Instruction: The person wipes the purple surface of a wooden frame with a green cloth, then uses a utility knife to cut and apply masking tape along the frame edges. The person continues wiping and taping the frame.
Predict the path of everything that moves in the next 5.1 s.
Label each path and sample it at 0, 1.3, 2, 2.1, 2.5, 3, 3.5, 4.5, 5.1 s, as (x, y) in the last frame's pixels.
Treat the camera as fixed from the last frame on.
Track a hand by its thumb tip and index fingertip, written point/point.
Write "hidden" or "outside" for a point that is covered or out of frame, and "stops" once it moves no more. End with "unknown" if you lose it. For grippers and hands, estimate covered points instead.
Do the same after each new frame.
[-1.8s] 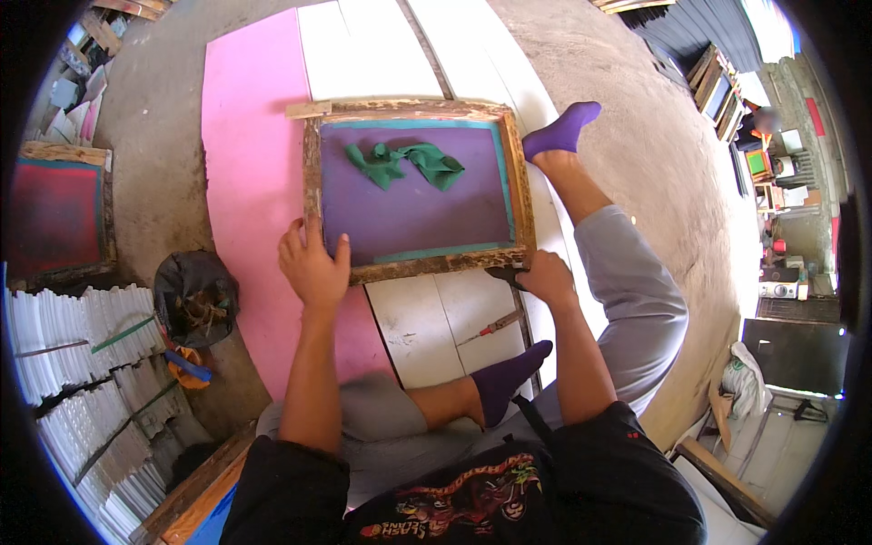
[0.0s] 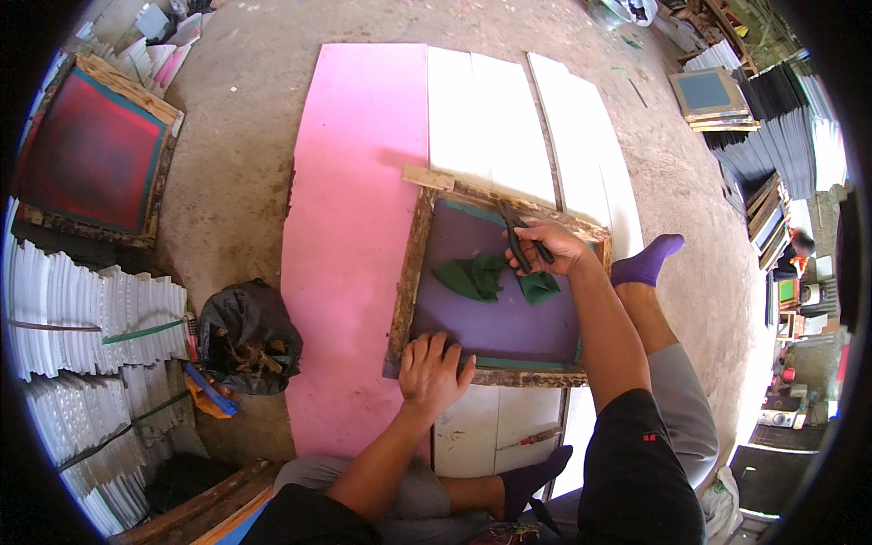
green cloth: (488, 277) (488, 277) (488, 277) (488, 277) (488, 277) (488, 277) (488, 277) (452, 272) (556, 245)
black-handled pliers: (519, 236) (501, 221) (311, 363) (297, 367) (298, 381) (311, 382) (484, 391) (506, 426) (506, 426)
left hand: (470, 358)/(455, 347) (474, 355)/(457, 346) (473, 348)/(455, 340) (483, 350)/(466, 340) (485, 349)/(468, 339) (480, 349)/(462, 338) (462, 338)/(453, 328) (432, 328)/(405, 296) (430, 332)/(404, 299)
right hand: (516, 226)/(508, 235) (495, 235)/(509, 242) (307, 366)/(325, 374) (296, 370)/(313, 377) (295, 371)/(307, 383) (309, 376)/(312, 384) (475, 408)/(481, 389) (473, 263)/(474, 239) (562, 230)/(562, 219)

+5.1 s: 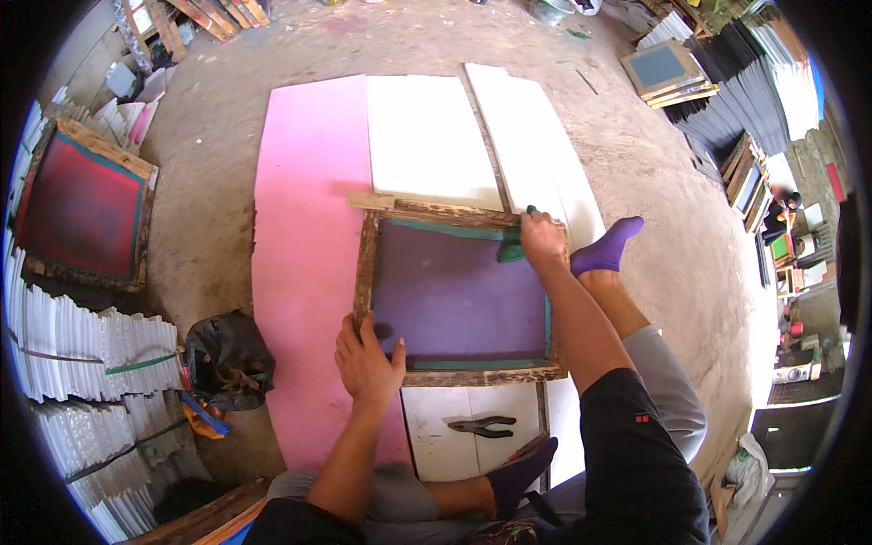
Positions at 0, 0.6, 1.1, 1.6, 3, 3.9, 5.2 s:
green cloth: (514, 244) (549, 252) (543, 267) (557, 296) (468, 413) (506, 394) (477, 363)
left hand: (396, 342)/(366, 314) (395, 339)/(368, 312) (380, 339)/(364, 313) (375, 337)/(363, 309) (418, 370)/(414, 353) (490, 375)/(487, 374) (256, 357)/(229, 345)
right hand: (519, 229)/(519, 218) (558, 230)/(552, 224) (566, 255)/(564, 255) (569, 277)/(566, 274) (477, 413)/(472, 402) (523, 384)/(529, 360) (476, 366)/(473, 359)

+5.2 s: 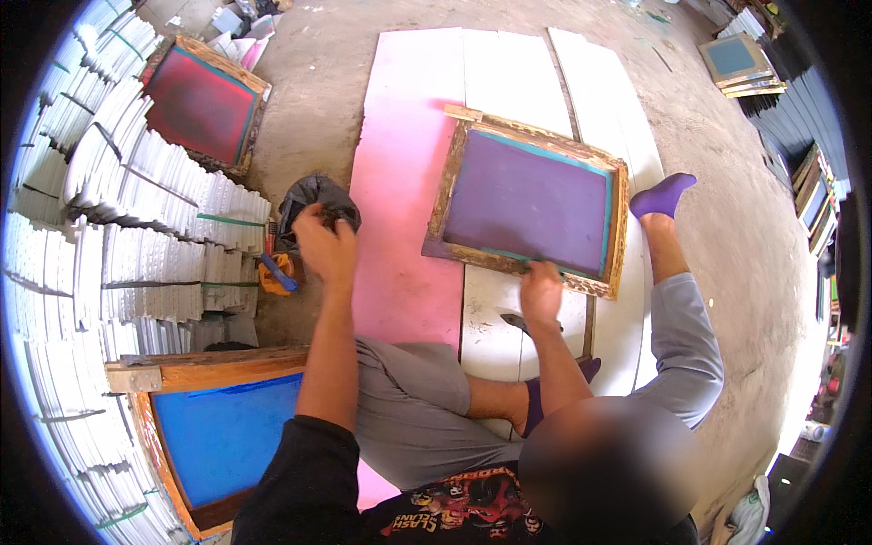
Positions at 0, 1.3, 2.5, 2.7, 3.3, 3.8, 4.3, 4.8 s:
green cloth: (533, 266) (441, 226) (579, 201) (593, 188) (530, 180) (477, 164) (479, 176) (474, 177)
left hand: (340, 223)/(319, 208) (428, 239)/(429, 237) (447, 250)/(432, 223) stops
right hand: (531, 276)/(530, 268) (454, 219)/(451, 204) (594, 188)/(601, 181) (602, 185)/(609, 184) (545, 166)/(547, 165) (495, 154)/(494, 145) (483, 153)/(481, 146) (478, 161)/(477, 151)

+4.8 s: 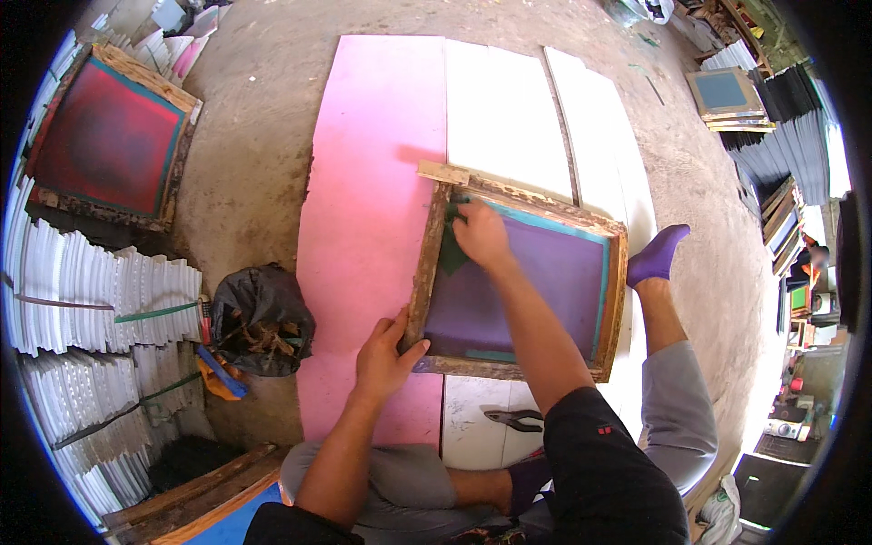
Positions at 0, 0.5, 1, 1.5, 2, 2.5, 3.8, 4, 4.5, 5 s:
green cloth: (454, 238) (466, 237) (496, 235) (477, 257) (470, 276) (450, 305) (447, 295) (465, 298) (502, 237) (520, 225)
left hand: (426, 345)/(404, 308) (425, 345)/(404, 307) (426, 344)/(407, 306) (424, 342)/(404, 305) (423, 337)/(404, 299) (415, 329)/(400, 296) (419, 326)/(404, 292) (416, 326)/(402, 293) stops
right hand: (461, 220)/(459, 204) (477, 228)/(468, 211) (509, 230)/(497, 210) (459, 242)/(455, 228) (465, 272)/(458, 259) (445, 314)/(432, 305) (454, 336)/(435, 333) (472, 330)/(459, 321) (481, 260)/(483, 239) (515, 246)/(509, 225)

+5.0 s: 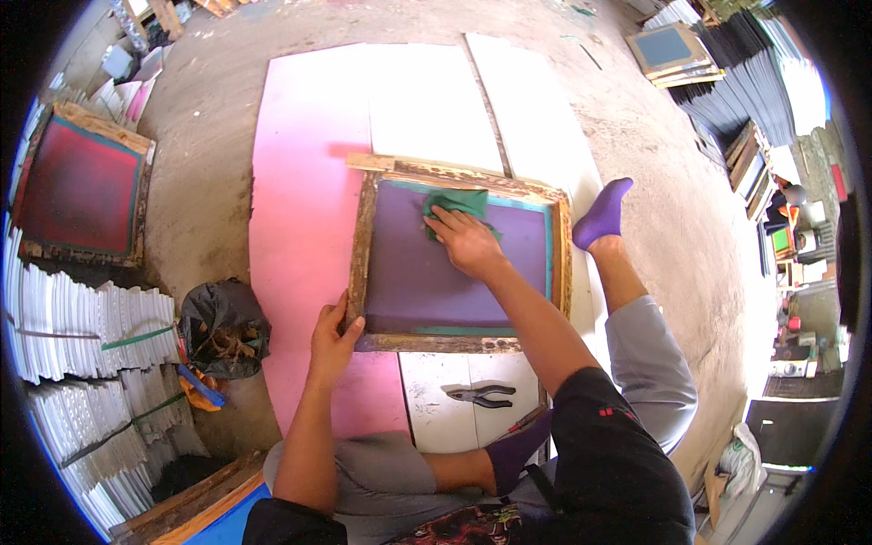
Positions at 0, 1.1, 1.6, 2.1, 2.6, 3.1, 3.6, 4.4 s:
green cloth: (458, 207) (537, 227) (540, 238) (536, 240) (541, 256) (499, 261) (423, 267) (437, 285)
right hand: (455, 228)/(447, 209) (529, 225)/(537, 216) (538, 225)/(548, 221) (540, 234)/(546, 225) (538, 264)/(535, 245) (500, 263)/(489, 245) (440, 301)/(418, 291) (420, 312)/(412, 305)

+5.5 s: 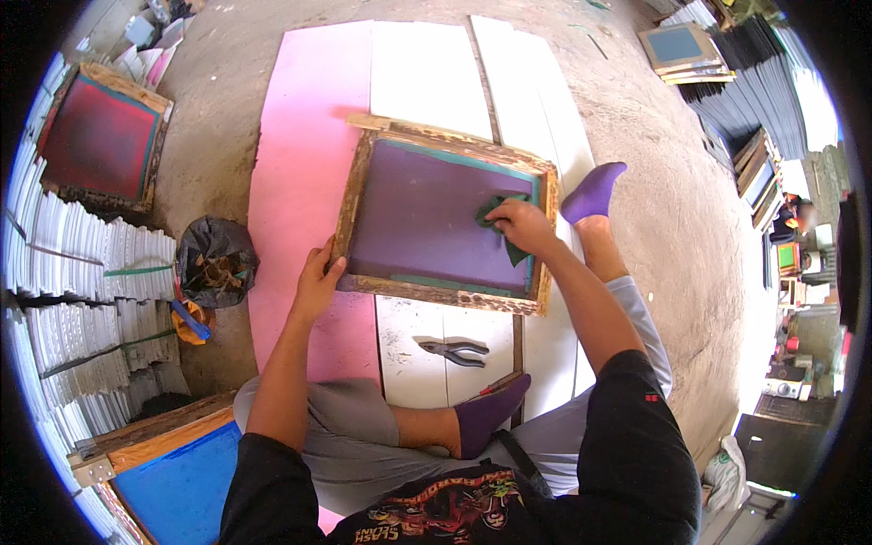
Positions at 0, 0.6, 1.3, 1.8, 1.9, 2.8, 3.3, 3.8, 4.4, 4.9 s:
wooden frame with purple screen: (447, 217) (445, 220) (465, 189) (499, 174) (494, 206) (506, 118) (494, 89) (506, 97) (511, 94) (513, 93)
green cloth: (504, 223) (528, 257) (556, 275) (553, 273) (551, 272) (430, 176) (447, 176) (444, 180) (421, 189) (498, 154)
left hand: (342, 260)/(334, 235) (343, 249)/(334, 235) (346, 225)/(334, 218) (319, 239)/(304, 199) (329, 251)/(326, 219) (330, 173)/(325, 112) (318, 160)/(302, 100) (330, 157)/(328, 91) (331, 150)/(334, 83) (337, 154)/(326, 93)
right hand: (498, 235)/(490, 229) (539, 258)/(535, 247) (539, 294)/(542, 286) (536, 292)/(539, 282) (538, 290)/(539, 283) (418, 184)/(412, 164) (436, 188)/(432, 175) (441, 184)/(443, 174) (416, 190)/(414, 177) (498, 157)/(518, 143)

